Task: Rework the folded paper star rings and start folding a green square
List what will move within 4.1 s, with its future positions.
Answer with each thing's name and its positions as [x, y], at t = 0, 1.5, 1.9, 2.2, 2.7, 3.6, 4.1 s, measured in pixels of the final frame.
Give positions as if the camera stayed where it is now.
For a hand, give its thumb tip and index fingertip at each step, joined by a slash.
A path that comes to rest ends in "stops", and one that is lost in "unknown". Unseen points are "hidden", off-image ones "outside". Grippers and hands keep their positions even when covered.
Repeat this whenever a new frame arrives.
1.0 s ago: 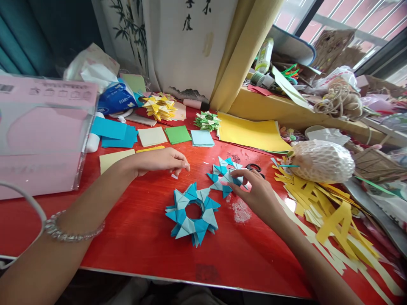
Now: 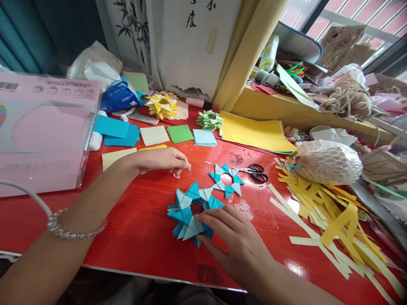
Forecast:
blue paper star ring: [226, 180] [197, 212] stops
left hand: [192, 168]/[187, 176] [192, 167]/[188, 175] [193, 167]/[189, 175] [197, 184]/[196, 181] [189, 183]/[183, 187] [199, 180]/[196, 185] [199, 176]/[195, 181]
right hand: [202, 237]/[195, 221] [213, 240]/[198, 226] [210, 241]/[196, 224] [226, 203]/[222, 191] [222, 200]/[218, 192] [231, 203]/[234, 210] [235, 206]/[240, 209]

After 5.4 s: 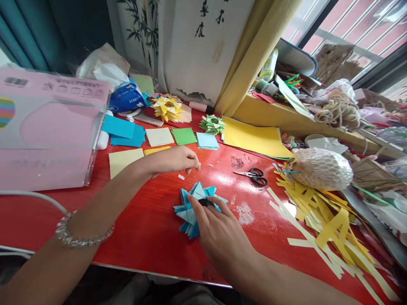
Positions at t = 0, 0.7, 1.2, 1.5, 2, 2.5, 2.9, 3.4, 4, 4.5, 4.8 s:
stack of blue paper star rings: [198, 209] [218, 204] [225, 202] [225, 202] [223, 202] [221, 201] [216, 199] [212, 201] [212, 205] [212, 204] [214, 201]
right hand: [204, 222]/[189, 196] [226, 216]/[207, 193] [234, 218]/[216, 190] [231, 222]/[214, 191] [228, 221]/[213, 187] [224, 211]/[218, 183] [216, 208]/[213, 179] [217, 211]/[210, 184] [224, 219]/[209, 188] [224, 222]/[208, 191] [228, 219]/[208, 188]

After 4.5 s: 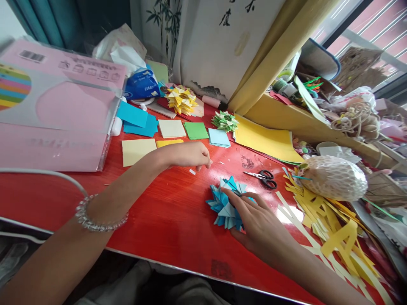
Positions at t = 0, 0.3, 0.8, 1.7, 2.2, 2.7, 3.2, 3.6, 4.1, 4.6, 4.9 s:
stack of blue paper star rings: [229, 202] [230, 200] [229, 199] [243, 166] [221, 95] [205, 99] [199, 103] [204, 104] stops
left hand: [210, 164]/[203, 171] [212, 164]/[206, 173] [211, 165]/[205, 172] [266, 197]/[263, 203] [252, 230]/[249, 236] [238, 223]/[242, 228] [242, 224]/[244, 231] [244, 223]/[247, 232] [244, 223]/[250, 231] stops
right hand: [235, 222]/[222, 189] [239, 219]/[222, 186] [234, 218]/[223, 185] [245, 186]/[241, 161] [216, 108]/[215, 87] [199, 109]/[202, 92] [197, 112]/[198, 93] [201, 111]/[201, 93] [226, 109]/[227, 112] [219, 125]/[223, 117] [220, 123]/[224, 115]

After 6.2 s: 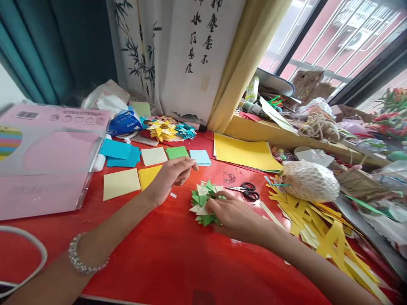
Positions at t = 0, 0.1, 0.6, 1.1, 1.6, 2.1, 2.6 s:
stack of green paper star rings: [207, 203] [210, 204] [217, 204] [217, 204] [220, 206] [220, 203] [216, 138]
left hand: [194, 160]/[196, 171] [199, 166]/[199, 176] [202, 177]/[200, 183] [205, 181]/[200, 188] [215, 224]/[231, 202] [212, 216]/[237, 199] [210, 149]/[221, 134]
right hand: [215, 218]/[210, 215] [215, 230]/[211, 222] [239, 217]/[237, 197] [236, 218]/[234, 201] [249, 200]/[246, 193] stops

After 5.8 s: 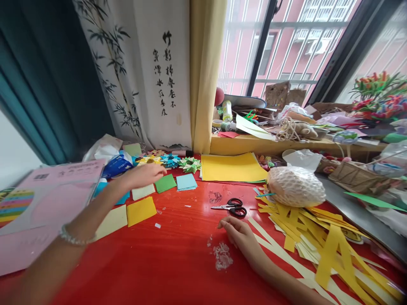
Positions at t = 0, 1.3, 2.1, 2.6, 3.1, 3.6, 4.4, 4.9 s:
bunch of cream paper squares: [143, 192] [143, 192] [143, 192] [143, 192] [143, 192] [144, 189] [209, 250] [204, 251]
left hand: [163, 175]/[167, 175] [109, 194]/[120, 187] [143, 196]/[145, 190] [135, 194]/[145, 181] [146, 195]/[147, 188] [144, 194]/[146, 191] [199, 273]/[209, 265] [151, 192]/[152, 186]
right hand: [221, 220]/[221, 231] [227, 217]/[228, 230] [225, 219]/[226, 233] [225, 219]/[225, 235] [223, 220]/[223, 235] [221, 221]/[223, 236] [216, 241]/[200, 243] [213, 241]/[203, 238]

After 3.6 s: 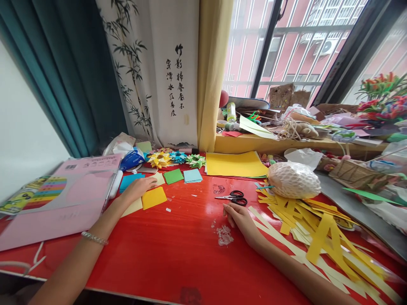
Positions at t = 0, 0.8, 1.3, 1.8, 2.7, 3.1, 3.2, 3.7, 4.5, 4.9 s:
bunch of cream paper squares: [157, 179] [213, 219] [209, 221] [209, 220] [209, 221] [209, 221] [210, 220] [208, 222] [211, 219] [211, 218]
cream paper square: hidden [157, 179] [157, 179] [157, 179] [157, 180] [154, 169] [158, 161] [207, 222] [209, 221] [209, 220]
left hand: [156, 183]/[158, 181] [205, 242]/[214, 236] [163, 182]/[162, 178] [157, 179]/[162, 173] [159, 180]/[161, 179] [152, 173]/[155, 169] [156, 175]/[161, 165] [188, 193]/[191, 193] [179, 180]/[178, 174] [179, 181]/[178, 175]
right hand: [224, 203]/[225, 216] [220, 216]/[206, 217] [217, 219]/[208, 216] [217, 218]/[208, 215] [217, 218]/[207, 215] [218, 218]/[208, 215] [218, 216]/[207, 214] [216, 222]/[209, 215] [218, 220]/[209, 214] [218, 219]/[210, 213]

